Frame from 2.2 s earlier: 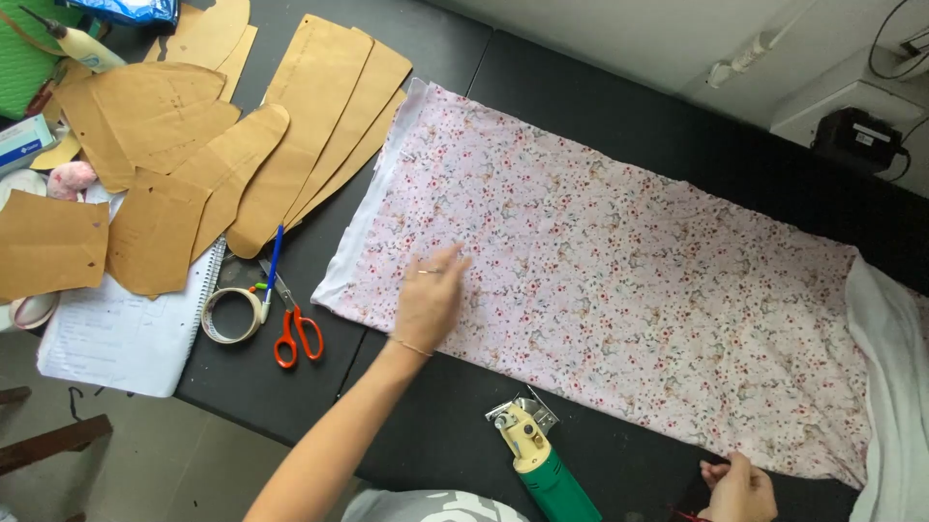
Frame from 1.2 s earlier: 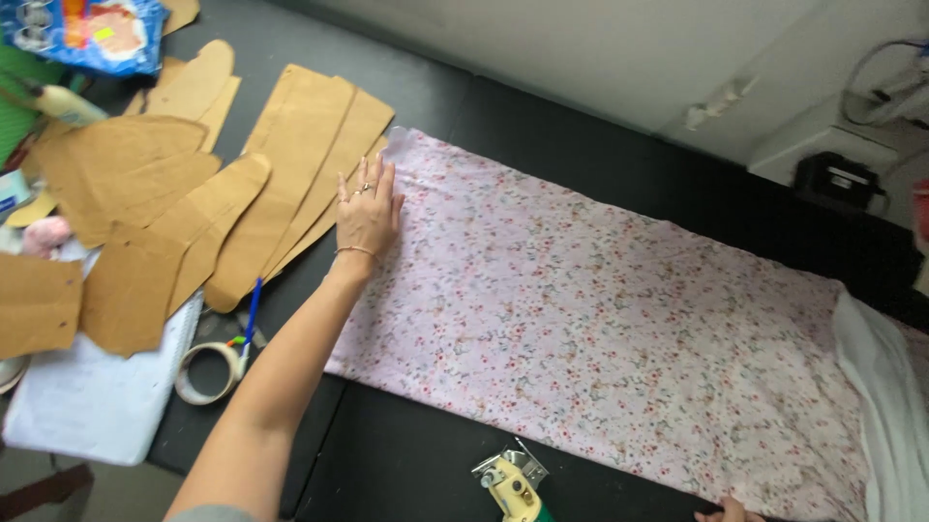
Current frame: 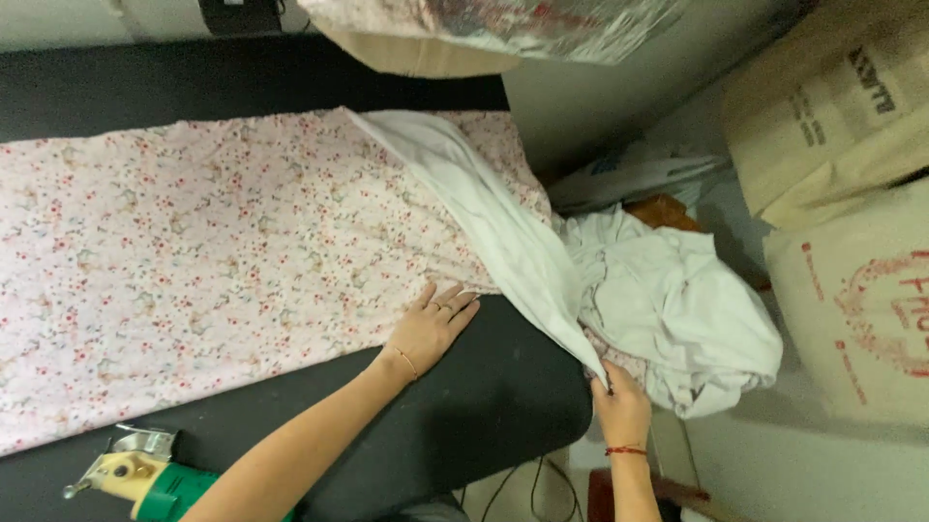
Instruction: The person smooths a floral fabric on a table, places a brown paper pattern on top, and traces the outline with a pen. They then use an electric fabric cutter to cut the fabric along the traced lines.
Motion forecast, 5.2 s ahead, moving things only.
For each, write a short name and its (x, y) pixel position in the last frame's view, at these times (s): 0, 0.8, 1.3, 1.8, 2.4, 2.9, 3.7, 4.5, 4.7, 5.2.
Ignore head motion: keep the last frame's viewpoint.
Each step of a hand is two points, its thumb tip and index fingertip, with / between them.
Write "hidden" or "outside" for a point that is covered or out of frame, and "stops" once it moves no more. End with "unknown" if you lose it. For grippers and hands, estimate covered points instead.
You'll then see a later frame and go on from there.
pink floral fabric: (174, 261) (158, 267) (180, 256) (211, 249) (158, 271) (131, 290) (128, 270) (104, 285) (100, 293) (107, 296)
left hand: (449, 329)/(476, 305) (480, 303)/(481, 285) (494, 285)/(491, 283) (463, 345)/(464, 344) (380, 326)/(387, 333) (384, 317)/(387, 335) (448, 333)/(444, 340) (451, 320)/(441, 313) stops
right hand: (603, 377)/(606, 359) (540, 235)/(562, 198) (572, 126)/(578, 128) (565, 217)/(569, 251) (591, 255)/(585, 253) (598, 271)/(594, 272) (452, 154)/(454, 136) (434, 89)/(445, 103) (427, 126)/(436, 127) (442, 134)/(446, 131)

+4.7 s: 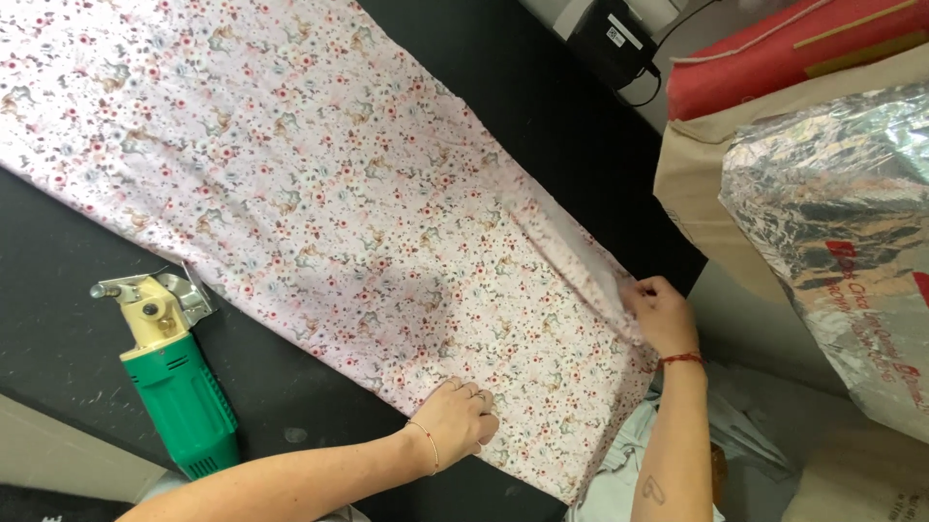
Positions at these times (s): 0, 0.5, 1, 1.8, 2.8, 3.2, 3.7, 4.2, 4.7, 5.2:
pink floral fabric: (276, 174) (276, 176) (279, 170) (271, 165) (280, 195) (240, 210) (262, 185) (242, 185) (278, 282) outside
left hand: (479, 449)/(476, 433) (480, 449)/(477, 431) (481, 448)/(478, 430) (481, 450)/(481, 429) (430, 306)/(425, 249) (442, 480)/(449, 445) (455, 268)/(469, 221) (437, 350)/(442, 295) (391, 499)/(399, 434) outside
right hand: (627, 290)/(631, 294) (626, 300)/(630, 299) (662, 286)/(664, 285) (608, 288)/(614, 292) (457, 294)/(499, 260) (395, 301)/(429, 257) (443, 273)/(459, 239) (490, 316)/(534, 299) (390, 399)/(420, 355) unknown

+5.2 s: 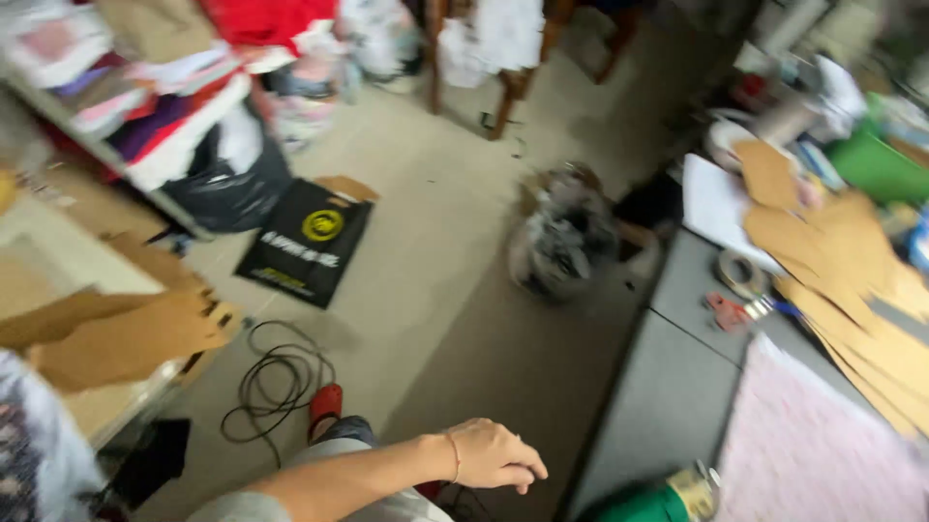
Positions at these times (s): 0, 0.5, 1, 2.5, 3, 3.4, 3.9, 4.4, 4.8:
large brown paper pattern: hidden outside outside (274, 184) (528, 285) (653, 354) (751, 399) (715, 410) (698, 411)
left hand: (528, 474)/(543, 477) (286, 343)/(305, 340) (13, 328)/(20, 312) (140, 260)/(166, 239) (519, 238)/(496, 253) (699, 283)/(703, 301) (824, 282)/(845, 277) (838, 429)/(825, 440) (772, 387)/(802, 435)

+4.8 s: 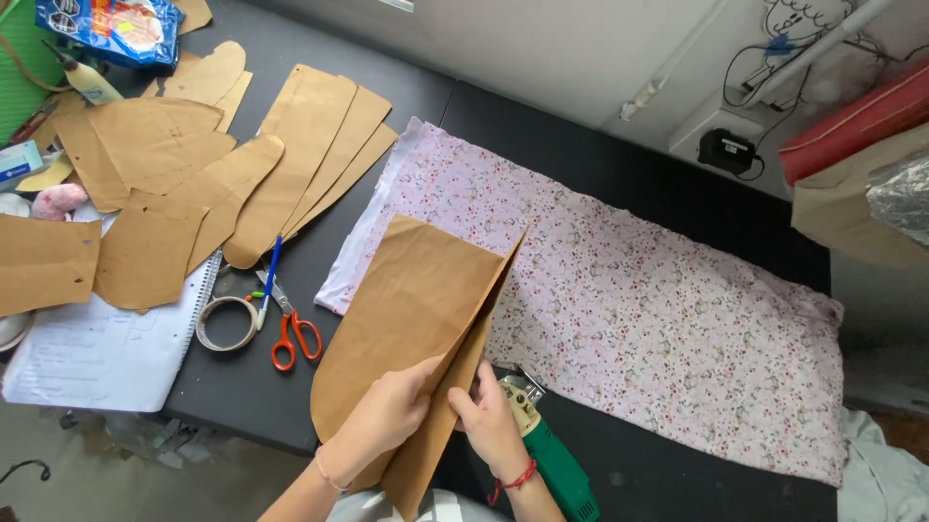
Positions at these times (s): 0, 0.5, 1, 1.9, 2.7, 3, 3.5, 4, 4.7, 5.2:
large brown paper pattern: (421, 341) (615, 145) (594, 315) (596, 309) (575, 298) (558, 303) (526, 316) stops
left hand: (415, 398)/(459, 358) (334, 242)/(409, 225) (440, 339)/(461, 334) (427, 334)/(455, 327) (515, 347)/(536, 329) (563, 362)/(587, 324) (574, 356)/(595, 314) (577, 364)/(594, 316) (580, 355)/(598, 305) (578, 351)/(595, 302)
right hand: (451, 391)/(450, 367) (841, 444)/(826, 359) (707, 469)/(693, 431) (569, 453)/(575, 429) (584, 348)/(600, 325) (578, 331)/(592, 300) (766, 421)/(789, 424) (769, 445)/(775, 445) (716, 262)/(742, 255) (732, 270)/(760, 260)

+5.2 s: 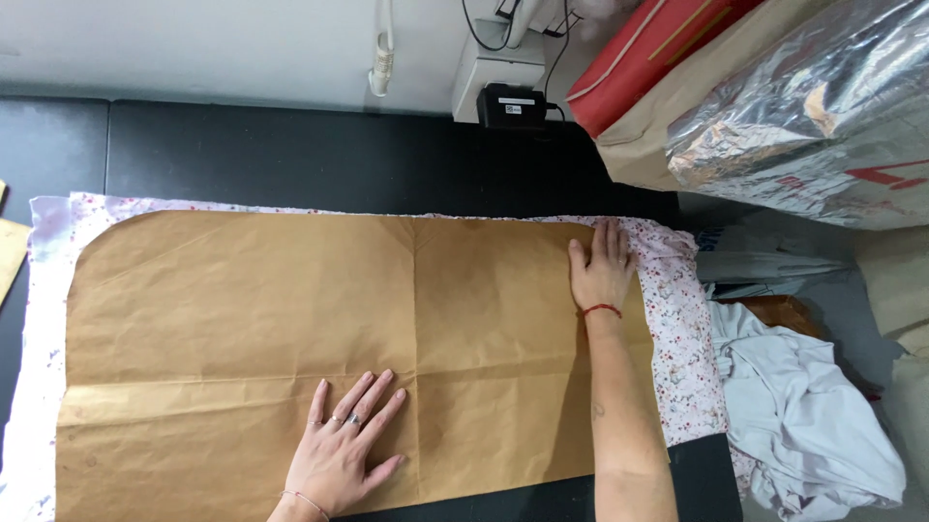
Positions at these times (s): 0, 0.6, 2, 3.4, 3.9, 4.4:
large brown paper pattern: (385, 362) (390, 367) (223, 441) (210, 412) (240, 414) (320, 405)
blue and white pen: outside outside outside (97, 221) (258, 218) (413, 231)
left hand: (404, 455)/(402, 391) (386, 482)/(383, 416) (154, 521)/(126, 483) outside/(84, 488) outside/(81, 487) outside/(116, 480)
right hand: (575, 245)/(603, 220) (370, 366)/(371, 319) outside (63, 244)/(67, 240) (222, 226)/(226, 222) (380, 237)/(381, 232)

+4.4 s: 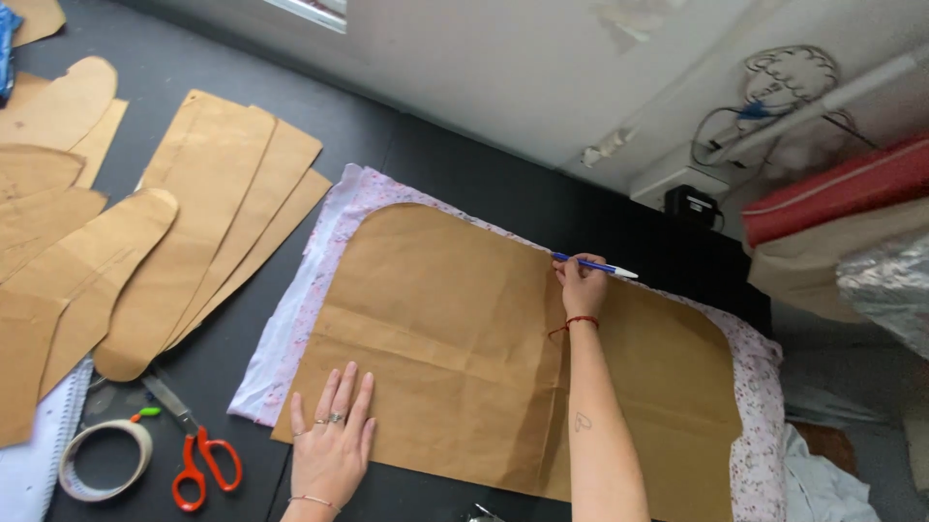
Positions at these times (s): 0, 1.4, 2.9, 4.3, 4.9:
large brown paper pattern: (523, 370) (561, 373) (562, 388) (509, 354) (406, 513)
blue and white pen: (595, 265) (754, 340) (758, 471) outside outside
left hand: (372, 420)/(370, 375) (644, 434)/(655, 387) (635, 444)/(652, 401) outside outside
right hand: (569, 262)/(571, 259) (729, 327)/(730, 328) (752, 454)/(752, 446) outside outside

